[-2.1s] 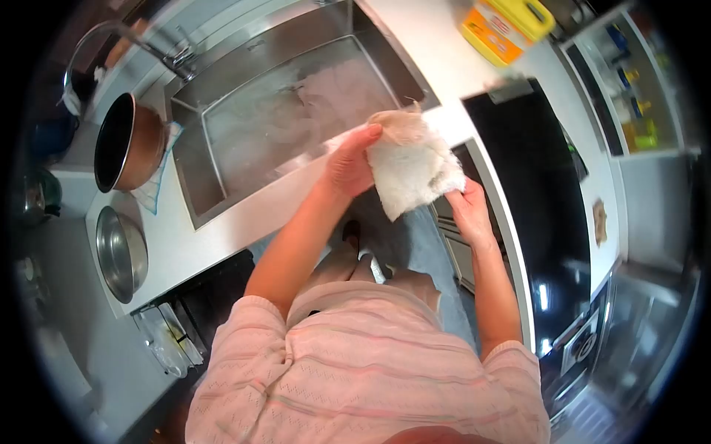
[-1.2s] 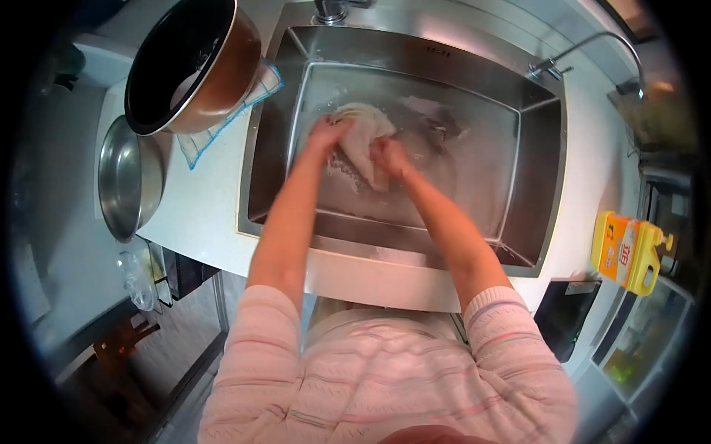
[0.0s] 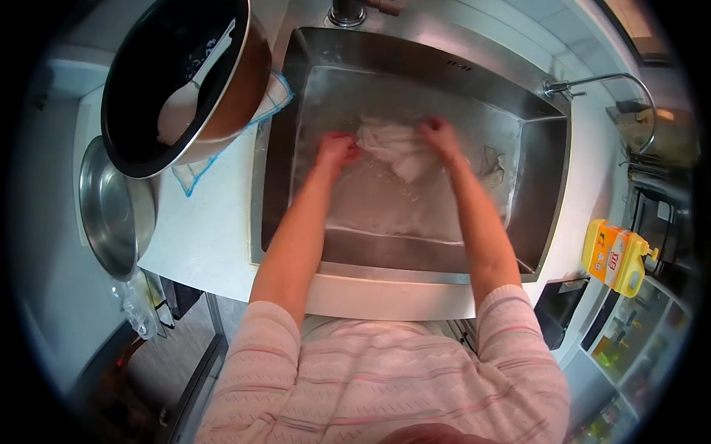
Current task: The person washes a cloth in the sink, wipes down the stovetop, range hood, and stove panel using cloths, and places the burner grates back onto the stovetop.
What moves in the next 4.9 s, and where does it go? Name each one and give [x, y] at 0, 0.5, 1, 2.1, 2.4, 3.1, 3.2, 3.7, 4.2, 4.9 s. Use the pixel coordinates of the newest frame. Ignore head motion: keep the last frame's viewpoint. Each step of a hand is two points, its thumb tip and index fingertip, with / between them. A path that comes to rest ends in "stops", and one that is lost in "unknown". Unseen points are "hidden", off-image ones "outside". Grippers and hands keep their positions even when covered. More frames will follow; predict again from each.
white cleaning cloth: [392, 145] [390, 138] [375, 154] [357, 142] [406, 126] [393, 164] [392, 172] [413, 188] [407, 180] [481, 202]
left hand: [352, 140]/[356, 137] [355, 120]/[361, 125] [364, 124]/[369, 121] [355, 125]/[366, 126] [358, 128]/[365, 132] [382, 145]/[408, 161] [383, 152]/[402, 171] [412, 161]/[424, 162] [423, 182]/[419, 184] [488, 184]/[493, 193]
right hand: [420, 129]/[422, 128] [423, 109]/[428, 112] [381, 115]/[385, 111] [349, 131]/[353, 129] [418, 119]/[418, 118] [351, 192]/[359, 182] [356, 217]/[364, 210] [432, 140]/[407, 148] [400, 128]/[401, 147] [545, 132]/[509, 154]

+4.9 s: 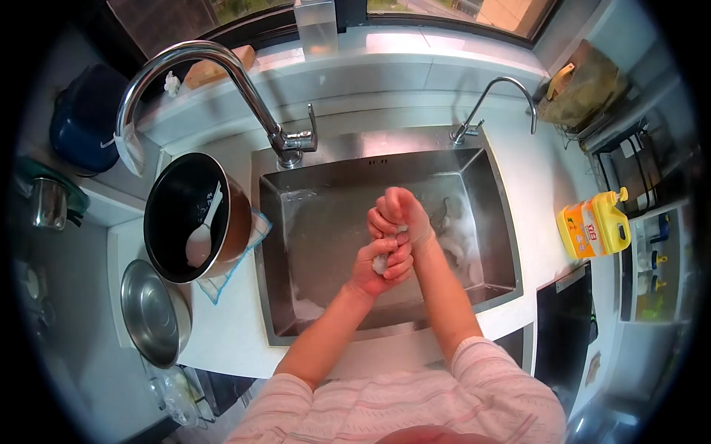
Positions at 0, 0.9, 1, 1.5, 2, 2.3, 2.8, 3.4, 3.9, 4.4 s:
white cleaning cloth: [387, 252] [397, 258] [391, 299] [399, 278] [404, 265] [467, 284] [569, 379] [574, 385] [563, 366] [562, 299]
black glass cover panel with metal handles: [562, 330] [562, 330] [562, 330] [562, 330] [562, 330] [562, 330] [562, 330] [562, 330] [567, 357] [560, 365]
left hand: [388, 239]/[397, 243] [403, 274]/[405, 281] [401, 297]/[405, 297] [386, 262]/[382, 258] [403, 263]/[401, 262] [465, 287]/[464, 277] [580, 366]/[584, 360] [573, 376]/[585, 362] [567, 275]/[568, 270] [565, 274]/[565, 269]
right hand: [406, 187]/[394, 213] [396, 217]/[383, 230] [422, 257]/[413, 264] [378, 221]/[379, 234] [410, 263]/[407, 258] [470, 303]/[473, 289] [564, 390]/[574, 373] [584, 392]/[585, 387] [557, 358]/[571, 348] [556, 291]/[568, 280]

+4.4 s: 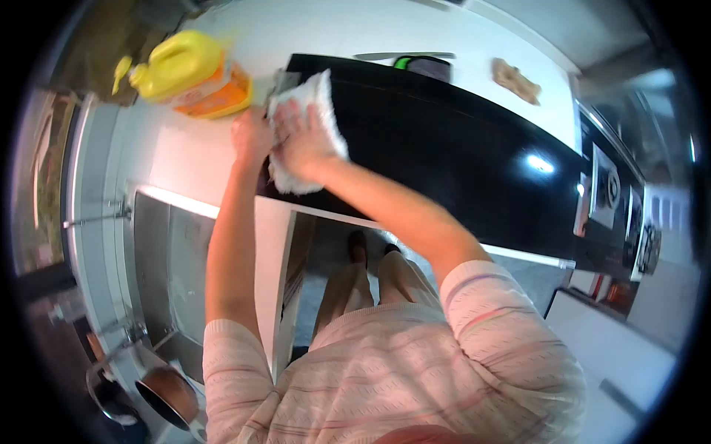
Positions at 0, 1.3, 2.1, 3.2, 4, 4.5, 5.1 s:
white cleaning cloth: [304, 133] [299, 154] [506, 156] [564, 225] [595, 208] [593, 144] [590, 128]
black glass cover panel with metal handles: [444, 150] [434, 158] [427, 162] [415, 165] [402, 175] [582, 189] [576, 194]
left hand: [267, 120]/[265, 115] [263, 108]/[262, 125] [267, 112]/[264, 114] [241, 107]/[244, 115] [240, 114]/[234, 120] [588, 196]/[589, 183] [586, 208]/[593, 190]
right hand: [276, 150]/[278, 116] [270, 172]/[266, 146] [496, 150]/[510, 131] [561, 231]/[564, 216] [588, 217]/[590, 203] [586, 153]/[587, 140] [581, 135]/[581, 122]

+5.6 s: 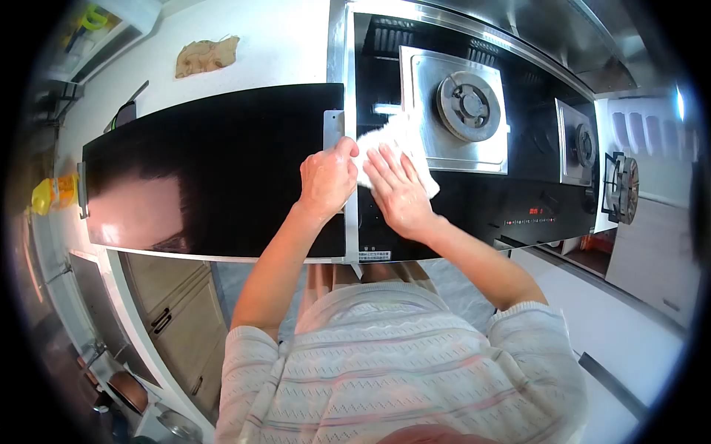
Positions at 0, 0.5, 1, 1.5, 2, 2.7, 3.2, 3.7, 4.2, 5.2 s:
white cleaning cloth: [394, 159] [392, 150] [404, 151] [404, 83] [422, 174] [487, 175] [516, 76] [409, 27] [553, 84] [530, 139]
black glass cover panel with metal handles: [206, 178] [207, 178] [210, 180] [207, 179] [206, 178] [220, 170] [225, 179] stops
left hand: [345, 160]/[350, 152] [342, 160]/[344, 151] [345, 160]/[345, 154] [344, 159]/[345, 154] [344, 161]/[345, 156] [348, 158]/[351, 153] [413, 162]/[407, 144] [409, 157]/[398, 142] [407, 158]/[396, 144] [406, 161]/[402, 147]
right hand: [378, 192]/[369, 164] [372, 179]/[362, 152] [382, 171]/[385, 143] [388, 84]/[392, 65] [418, 195]/[415, 175] [485, 190]/[481, 176] [507, 81]/[503, 63] [394, 36]/[378, 23] [545, 81]/[543, 67] [518, 155]/[516, 135]

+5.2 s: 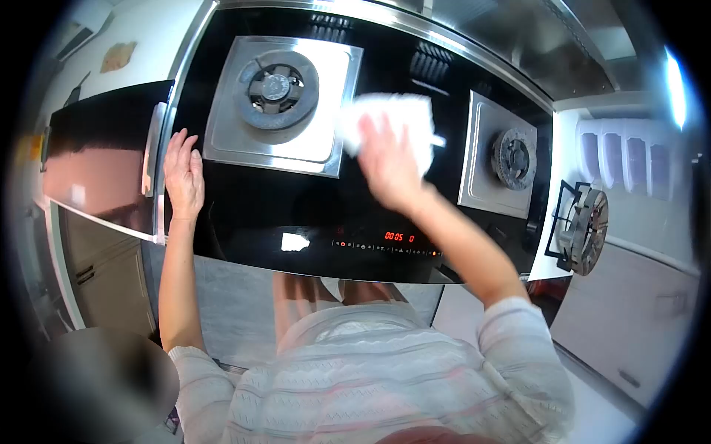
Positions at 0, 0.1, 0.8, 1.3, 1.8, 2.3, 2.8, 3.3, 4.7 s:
white cleaning cloth: [389, 133] [376, 154] [378, 81] [396, 75] [228, 15] [420, 45] [371, 152] [196, 179] [460, 111]
right hand: [365, 155]/[365, 127] [355, 176]/[350, 146] [358, 91]/[361, 67] [390, 87]/[377, 66] [215, 26]/[207, 16] [406, 50]/[398, 32] [348, 169]/[346, 140] [174, 212]/[169, 180] [439, 104]/[443, 90]

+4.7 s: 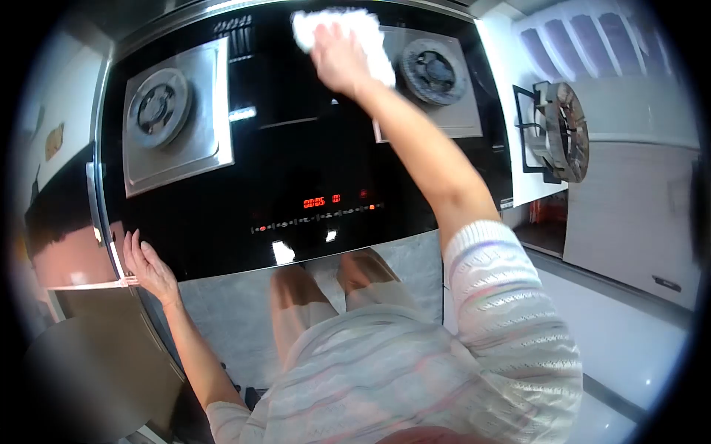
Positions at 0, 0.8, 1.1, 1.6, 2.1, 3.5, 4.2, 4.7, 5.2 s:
white cleaning cloth: [344, 47] [463, 26] [404, 8] [237, 164] [130, 231] [182, 356] [290, 130] [323, 84] [347, 95]
left hand: [143, 243]/[135, 231] [145, 239]/[134, 229] [143, 240]/[134, 230] [139, 249]/[126, 241] [126, 304]/[117, 292] [152, 361]/[147, 348] [229, 103]/[214, 79] [364, 92]/[363, 63] [377, 125]/[382, 90]
right hand: [316, 50]/[318, 35] [446, 14]/[461, 14] outside [241, 200]/[217, 169] [134, 264]/[118, 247] [170, 342]/[169, 345] [397, 135]/[403, 108] [471, 137]/[480, 117] [471, 137]/[480, 116]

